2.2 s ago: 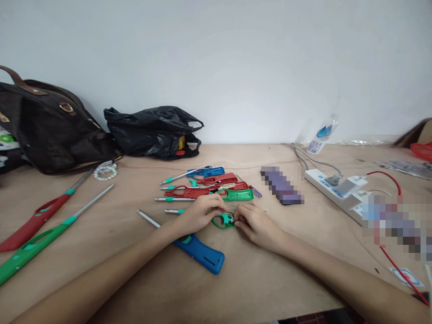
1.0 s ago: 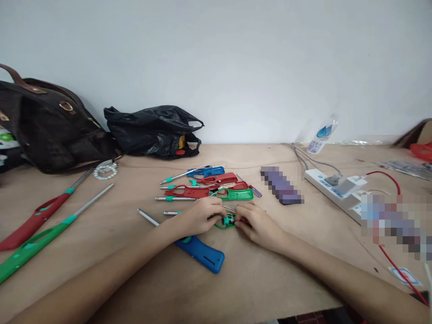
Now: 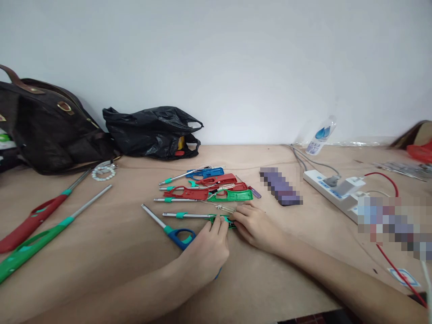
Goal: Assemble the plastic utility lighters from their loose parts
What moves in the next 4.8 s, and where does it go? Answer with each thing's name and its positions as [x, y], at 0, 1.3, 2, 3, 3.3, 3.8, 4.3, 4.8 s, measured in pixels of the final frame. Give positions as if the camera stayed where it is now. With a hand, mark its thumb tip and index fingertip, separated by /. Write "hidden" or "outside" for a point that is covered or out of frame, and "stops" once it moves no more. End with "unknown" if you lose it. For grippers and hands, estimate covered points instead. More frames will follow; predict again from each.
green lighter casing half: [238, 195] [238, 195] [238, 195] [238, 195] [232, 197] [233, 199] [238, 194] [233, 208]
left hand: [220, 244]/[222, 236] [223, 242]/[229, 229] [213, 225]/[228, 230] [198, 212]/[206, 213] [197, 209]/[203, 212] [199, 212]/[205, 215] [200, 211]/[207, 213] [197, 209]/[207, 208]
right hand: [236, 222]/[231, 225] [234, 222]/[236, 226] [235, 223]/[232, 224] [242, 198]/[239, 197] [244, 202]/[240, 196] [245, 201]/[239, 196] [248, 197]/[243, 191] [238, 215]/[236, 207]

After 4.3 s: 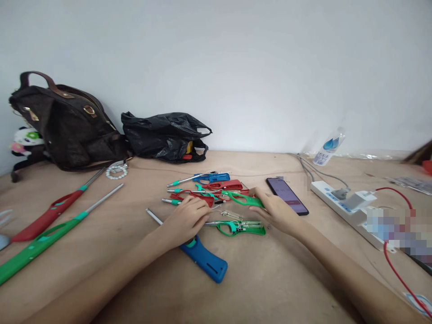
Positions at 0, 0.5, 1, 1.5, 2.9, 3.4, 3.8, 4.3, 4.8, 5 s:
green lighter casing half: [246, 200] [241, 213] [241, 224] [241, 224] [240, 226] [239, 226] [239, 226] hidden hidden hidden
left hand: [207, 214]/[213, 216] [204, 212]/[214, 212] [214, 225]/[217, 225] [212, 223]/[214, 224] [212, 225]/[211, 226] [217, 221]/[214, 225] [216, 225]/[210, 224] [220, 220]/[213, 222] [226, 227]/[220, 230] [226, 229]/[221, 234]
right hand: [255, 203]/[249, 197] [245, 220]/[243, 213] [244, 232]/[242, 223] [244, 232]/[242, 222] [242, 234]/[241, 224] [242, 233]/[244, 227] [243, 235]/[246, 224] [241, 226]/[245, 226] [238, 232]/[234, 234] [235, 235]/[235, 238]

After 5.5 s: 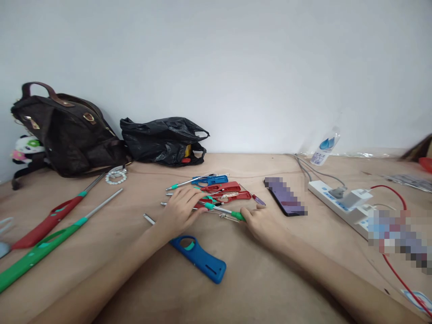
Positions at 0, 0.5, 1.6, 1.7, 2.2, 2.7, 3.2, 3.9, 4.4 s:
green utility lighter with metal nozzle: [238, 216] [235, 219] [230, 240] [229, 239] [227, 216] [232, 228] [241, 231] stops
left hand: [206, 206]/[207, 196] [212, 214]/[213, 207] [228, 238]/[219, 239] [229, 238]/[219, 238] [211, 216]/[209, 214] [217, 228]/[228, 225] [236, 234]/[236, 237] [229, 236]/[230, 239] [230, 236]/[231, 239]
right hand: [248, 217]/[245, 221] [245, 223]/[244, 226] [236, 234]/[237, 246] [235, 234]/[236, 245] [243, 218]/[247, 220] [241, 236]/[240, 225] [267, 212]/[262, 217] [270, 216]/[267, 222] [271, 216]/[268, 220]

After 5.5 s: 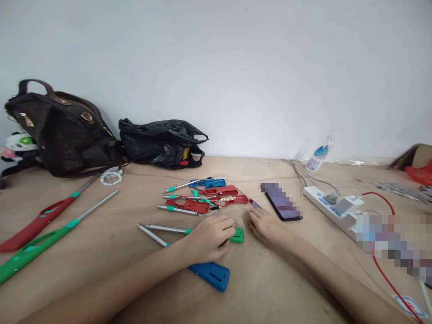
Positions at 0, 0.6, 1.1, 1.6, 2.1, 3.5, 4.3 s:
right hand: [250, 222]/[250, 227] [249, 219]/[246, 228] [248, 216]/[249, 222] [240, 228]/[241, 235] [241, 229]/[242, 236] [243, 230]/[241, 235] [244, 230]/[240, 234]

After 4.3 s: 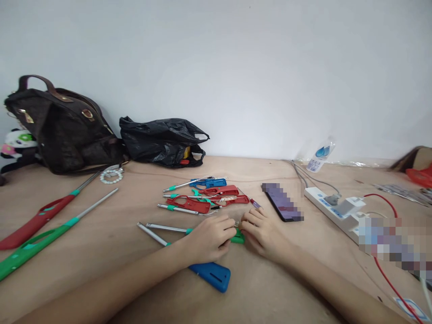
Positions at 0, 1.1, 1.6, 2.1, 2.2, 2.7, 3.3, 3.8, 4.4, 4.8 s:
small screwdriver with purple and red handle: [254, 203] [254, 203] [256, 202] [270, 191] [284, 186] [261, 200] [255, 207] [253, 208] [257, 211] [256, 212]
right hand: [245, 230]/[241, 234] [243, 230]/[241, 233] [254, 208]/[253, 209] [269, 191]/[271, 191] [283, 182]/[284, 181] [266, 197]/[264, 193] [255, 209]/[251, 205] [250, 210]/[251, 198] [255, 210]/[250, 204] [250, 212]/[249, 205]

